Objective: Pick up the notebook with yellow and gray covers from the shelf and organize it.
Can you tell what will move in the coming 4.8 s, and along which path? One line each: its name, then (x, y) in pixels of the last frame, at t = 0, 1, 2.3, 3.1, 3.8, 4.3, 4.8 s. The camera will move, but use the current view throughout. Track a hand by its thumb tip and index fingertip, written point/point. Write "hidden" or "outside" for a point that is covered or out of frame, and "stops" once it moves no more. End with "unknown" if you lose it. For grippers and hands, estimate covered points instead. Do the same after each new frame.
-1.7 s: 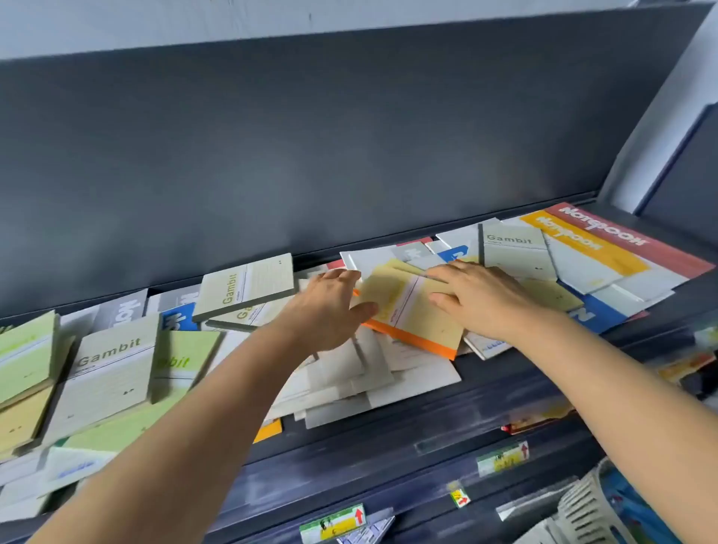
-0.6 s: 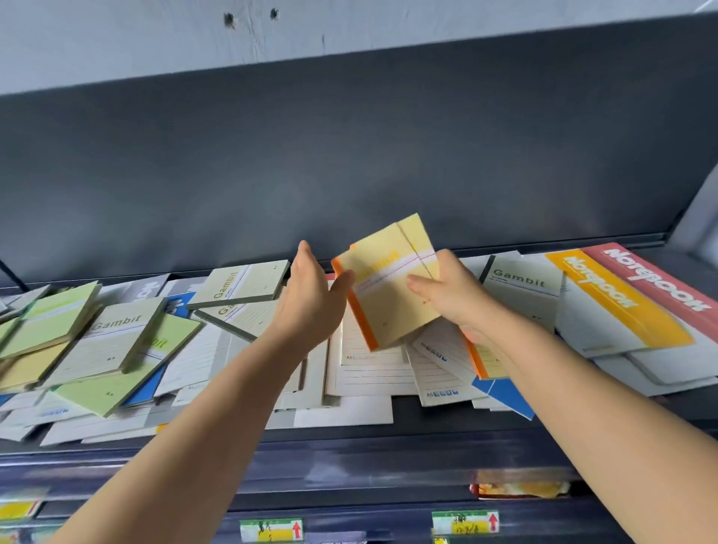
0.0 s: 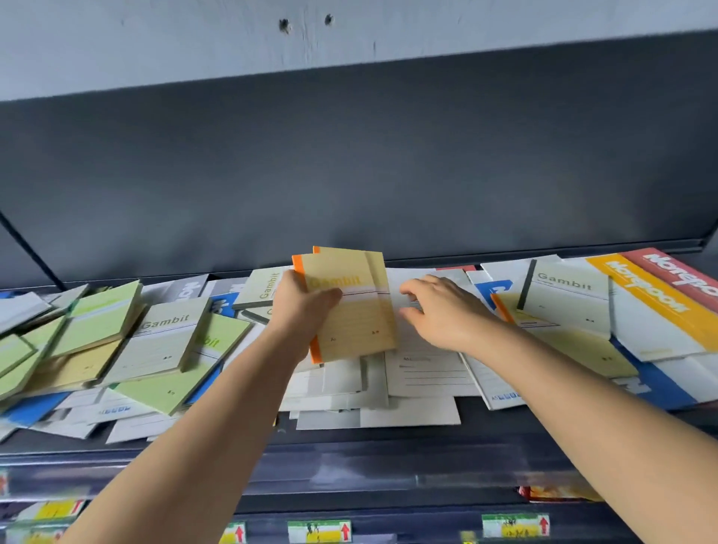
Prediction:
yellow Gambit notebooks with orange spines: (346, 305) (425, 267) (459, 291) (501, 305) (521, 314) (512, 324) (477, 323)
yellow Gambit notebook with orange spine: (567, 342) (567, 342) (566, 384) (600, 308) (603, 293) (589, 298) (540, 291)
gray Gambit notebook with dark spine: (567, 296) (455, 336) (488, 355) (488, 355) (488, 355) (467, 322) (441, 322)
left hand: (344, 291)/(328, 278) (420, 246)/(393, 240) (447, 271)/(430, 260) (487, 283)/(473, 275) (457, 293)/(414, 285) (453, 343)/(384, 295) (398, 314)/(388, 326)
right hand: (401, 302)/(400, 284) (483, 346)/(452, 337) (558, 324)/(564, 341) (550, 267)/(538, 277) (536, 289)/(539, 282) (526, 296)/(535, 293) (488, 297)/(491, 291)

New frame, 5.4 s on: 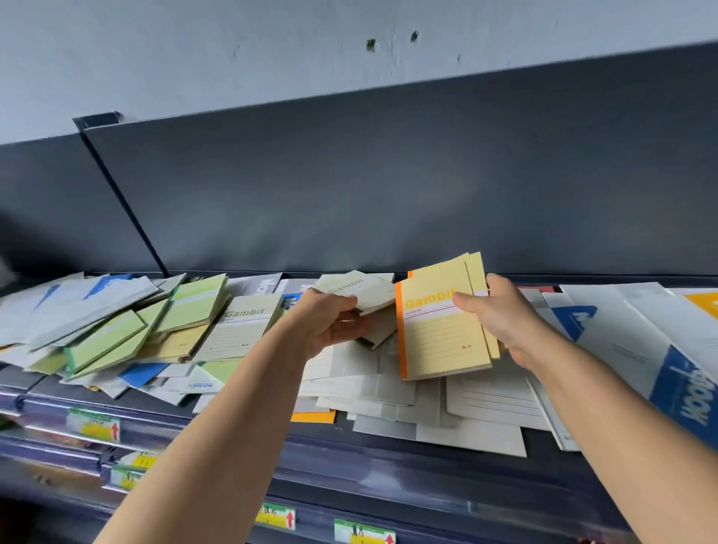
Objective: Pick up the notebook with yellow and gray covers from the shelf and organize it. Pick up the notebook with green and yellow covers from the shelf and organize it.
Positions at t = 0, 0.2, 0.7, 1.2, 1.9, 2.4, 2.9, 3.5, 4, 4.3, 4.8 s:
yellow Gambit notebooks with orange spines: (444, 317) (440, 315) (442, 324) (506, 324) hidden hidden hidden hidden hidden hidden hidden
yellow Gambit notebook with orange spine: (480, 280) (470, 279) (466, 282) (559, 300) hidden hidden hidden hidden hidden hidden hidden
gray Gambit notebook with dark spine: (365, 294) (358, 297) (351, 280) (361, 246) hidden hidden hidden hidden hidden hidden hidden
gray Gambit notebook with dark spine: (331, 282) (331, 282) (330, 267) (378, 182) hidden hidden hidden hidden hidden hidden hidden
left hand: (355, 305)/(359, 301) (336, 299)/(335, 300) (348, 278)/(342, 273) (344, 228)/(338, 249) outside unknown
right hand: (452, 293)/(458, 288) (445, 291)/(447, 287) (439, 297)/(442, 292) (522, 302)/(517, 294) unknown

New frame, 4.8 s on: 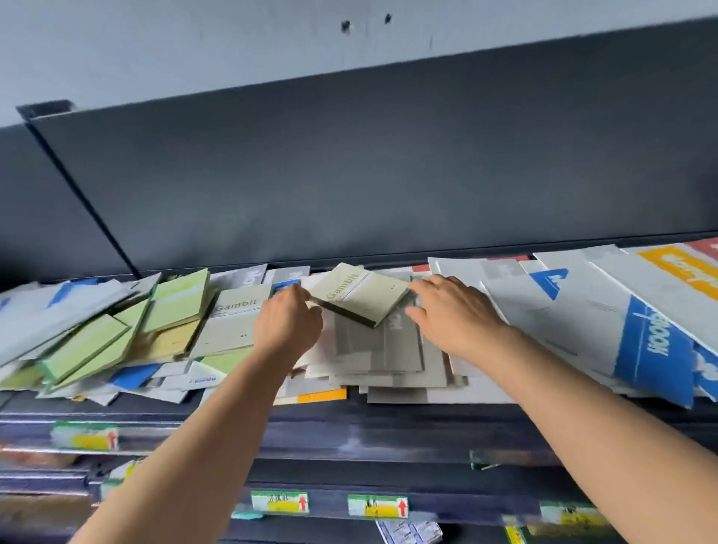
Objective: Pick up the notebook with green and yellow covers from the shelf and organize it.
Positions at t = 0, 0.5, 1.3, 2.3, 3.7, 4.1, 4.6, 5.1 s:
gray Gambit notebook with dark spine: (357, 294) (356, 298) (311, 301) (268, 288) hidden hidden hidden hidden
gray Gambit notebook with dark spine: (230, 320) (230, 320) (259, 319) (276, 297) (397, 310) stops
green Gambit notebook with dark green spine: (228, 360) (228, 360) (228, 360) (228, 360) (265, 338) (230, 354) (211, 342) (211, 342)
green Gambit notebook with dark green spine: (177, 299) (177, 299) (177, 299) (177, 299) (177, 299) (177, 299) (177, 299) (189, 309)
green Gambit notebooks with dark green spines: (84, 347) (84, 347) (84, 347) (84, 347) (84, 347) (84, 347) (126, 335) (119, 338)
left hand: (311, 304)/(305, 292) (227, 329)/(217, 322) (256, 336)/(222, 314) (239, 272)/(246, 284) (284, 335)/(249, 311) (241, 333)/(222, 341) (117, 325)/(99, 339) (108, 336)/(109, 335)
right hand: (406, 302)/(411, 283) (349, 307)/(376, 269) (314, 287)/(329, 276) (273, 290)/(291, 286) (338, 309)/(334, 298) (267, 319)/(274, 289) (167, 324)/(172, 298) (144, 347)/(171, 337)

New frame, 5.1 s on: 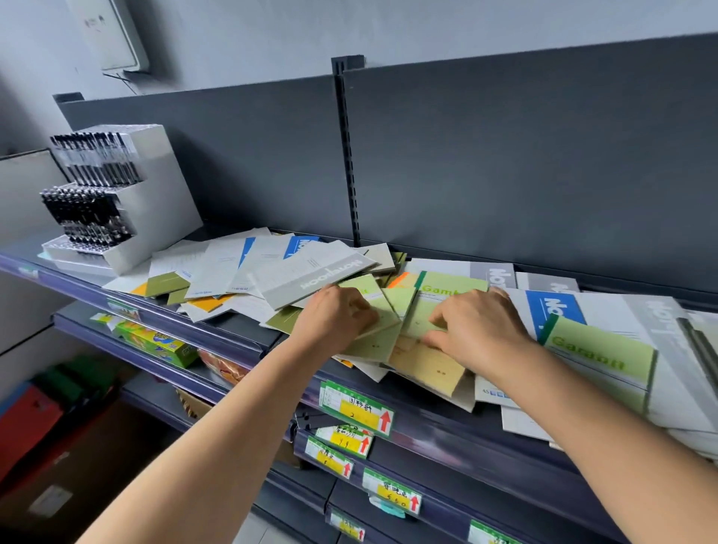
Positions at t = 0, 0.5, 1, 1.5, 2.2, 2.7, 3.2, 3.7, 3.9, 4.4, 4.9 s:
green Gambit notebook with dark green spine: (595, 365) (595, 365) (595, 365) (595, 365) (595, 365) (636, 442) (537, 396) (519, 378) (526, 380) (533, 403) (547, 389)
green Gambit notebook with dark green spine: (447, 297) (450, 300) (455, 298) (478, 308) hidden hidden hidden hidden hidden hidden hidden
green Gambit notebooks with dark green spines: (370, 308) (374, 312) (386, 313) (443, 287) (604, 309) (595, 357) (511, 310) (520, 313) (523, 309) (518, 334) (533, 308)
yellow Gambit notebooks with orange spines: (429, 361) (429, 361) (429, 361) (429, 361) (429, 361) (429, 361) (429, 361) (418, 316) (425, 317) (436, 338) (400, 275)
left hand: (376, 306)/(368, 304) (391, 321)/(346, 307) (368, 313)/(362, 305) (425, 283)/(420, 283) (547, 298)/(549, 318) (602, 359)/(561, 338) (492, 291)/(490, 303) (418, 316)/(394, 299) (412, 290)/(404, 299) (436, 337)/(402, 308) (379, 260)/(370, 267)
right hand: (418, 330)/(436, 326) (431, 341)/(445, 304) (436, 333)/(451, 307) (481, 318)/(473, 298) (641, 321)/(630, 305) (611, 386)/(635, 351) (541, 327)/(546, 294) (551, 329)/(549, 309) (553, 328)/(560, 300) (545, 343)/(554, 316) (563, 329)/(567, 299)

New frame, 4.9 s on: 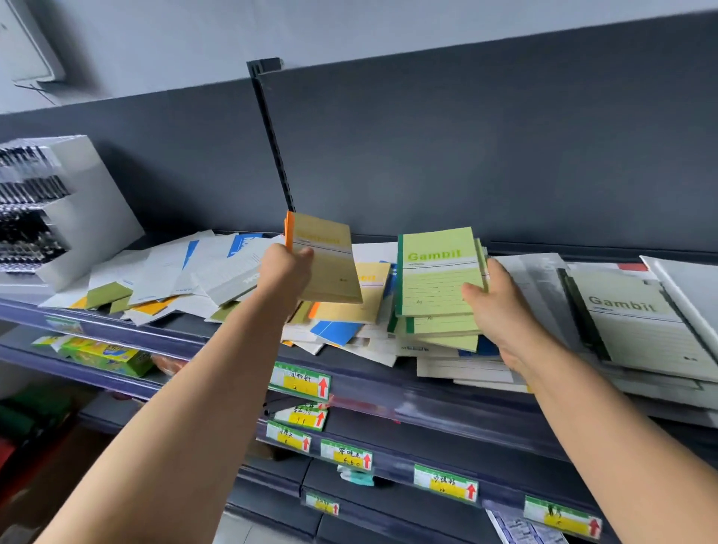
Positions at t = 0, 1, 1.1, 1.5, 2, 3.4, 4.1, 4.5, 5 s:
green Gambit notebook with dark green spine: (440, 334) (427, 347) (428, 341) (508, 427) hidden hidden hidden hidden hidden
green Gambit notebooks with dark green spines: (440, 274) (427, 294) (432, 282) (539, 347) hidden hidden hidden hidden hidden
yellow Gambit notebooks with orange spines: (324, 258) (360, 274) (354, 258) (448, 299) outside hidden hidden hidden hidden
yellow Gambit notebook with orange spine: (359, 296) (350, 282) hidden hidden hidden hidden hidden hidden hidden
left hand: (307, 247)/(302, 255) (348, 261)/(340, 256) (343, 251)/(334, 247) (431, 280)/(438, 277) outside unknown
right hand: (465, 288)/(469, 264) (452, 301)/(459, 274) (463, 297)/(460, 270) (585, 375)/(581, 341) unknown

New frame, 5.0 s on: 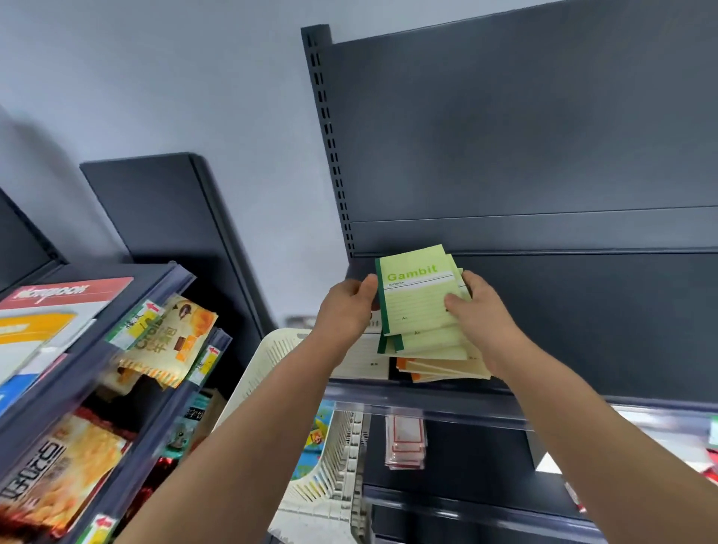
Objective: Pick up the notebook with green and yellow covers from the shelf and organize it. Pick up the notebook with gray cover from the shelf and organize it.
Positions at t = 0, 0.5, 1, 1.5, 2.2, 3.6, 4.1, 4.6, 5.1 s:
green Gambit notebook with dark green spine: (426, 347) (551, 364) (543, 380) hidden hidden hidden hidden hidden hidden
green Gambit notebooks with dark green spines: (420, 293) (548, 308) (545, 332) (563, 336) hidden hidden hidden hidden hidden
left hand: (370, 271)/(377, 291) (481, 277)/(472, 284) (488, 286)/(480, 279) (379, 354)/(367, 341) unknown
right hand: (448, 294)/(448, 268) (580, 314)/(564, 297) (576, 342)/(581, 329) (450, 347)/(445, 328) unknown

